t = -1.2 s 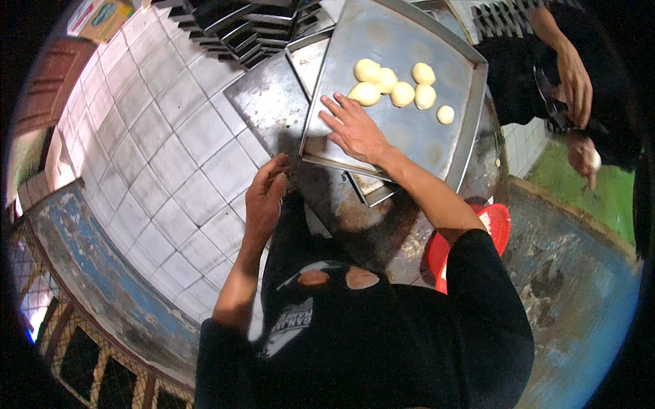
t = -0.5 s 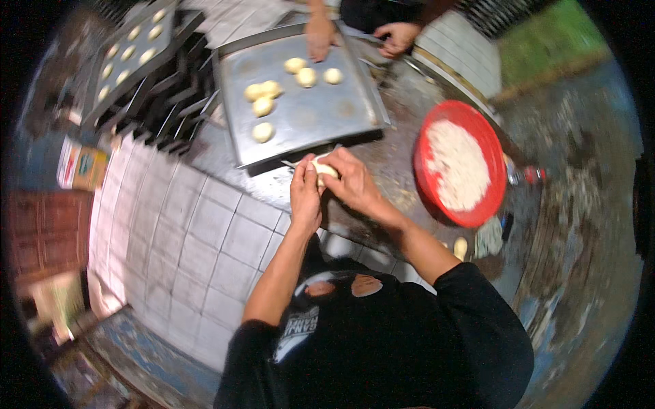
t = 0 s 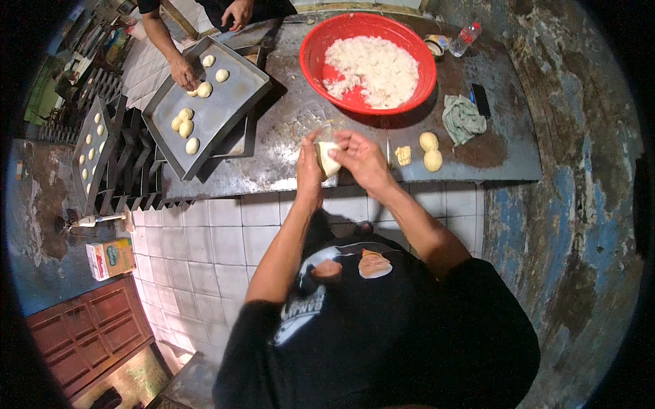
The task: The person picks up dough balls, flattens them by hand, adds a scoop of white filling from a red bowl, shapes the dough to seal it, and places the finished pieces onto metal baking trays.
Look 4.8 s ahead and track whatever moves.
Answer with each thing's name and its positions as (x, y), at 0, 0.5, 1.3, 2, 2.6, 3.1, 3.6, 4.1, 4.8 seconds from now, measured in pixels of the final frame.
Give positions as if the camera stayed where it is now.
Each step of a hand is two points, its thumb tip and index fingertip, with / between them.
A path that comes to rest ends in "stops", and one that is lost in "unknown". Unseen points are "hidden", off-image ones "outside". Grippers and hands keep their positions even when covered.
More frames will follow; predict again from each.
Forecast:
pale yellow dough ball: (327, 158) (306, 128) (343, 93) (355, 134) (301, 140) (219, 110) (217, 114) stops
pale yellow dough ball: (205, 89) (205, 89) (205, 89) (205, 89) (205, 89) (205, 89) (205, 89) (206, 102) (327, 146)
left hand: (308, 136)/(316, 136) (324, 135)/(310, 115) (350, 94)/(336, 84) (375, 126)/(373, 127) (277, 126)/(304, 117) (202, 139)/(200, 135) (188, 167)/(187, 162) (200, 150)/(199, 145) (311, 128)/(318, 129)
right hand: (334, 149)/(333, 136) (360, 87)/(361, 81) (350, 93)/(343, 79) (387, 134)/(397, 109) (306, 143)/(306, 118) (215, 112)/(218, 108) (222, 129)/(215, 123) (212, 101)/(211, 90) (332, 137)/(331, 126)

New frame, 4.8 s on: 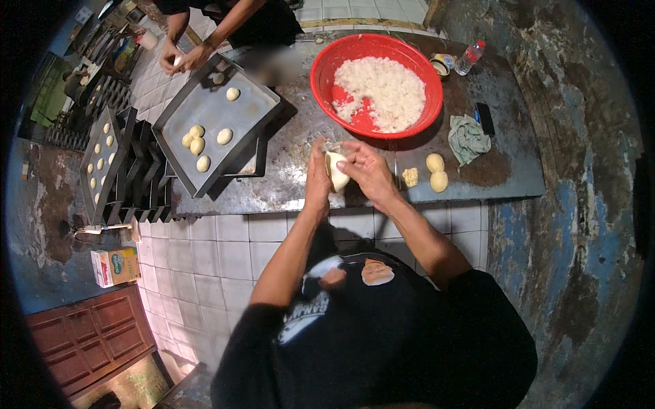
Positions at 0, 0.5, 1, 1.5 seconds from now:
pale yellow dough ball: (337, 171) (310, 143) (314, 103) (353, 123)
left hand: (321, 153)/(327, 153) (326, 153)/(312, 131) (328, 109)/(317, 96) (365, 129)/(353, 113)
right hand: (341, 162)/(340, 151) (359, 113)/(358, 108) (366, 102)/(364, 102) (365, 128)/(363, 109)

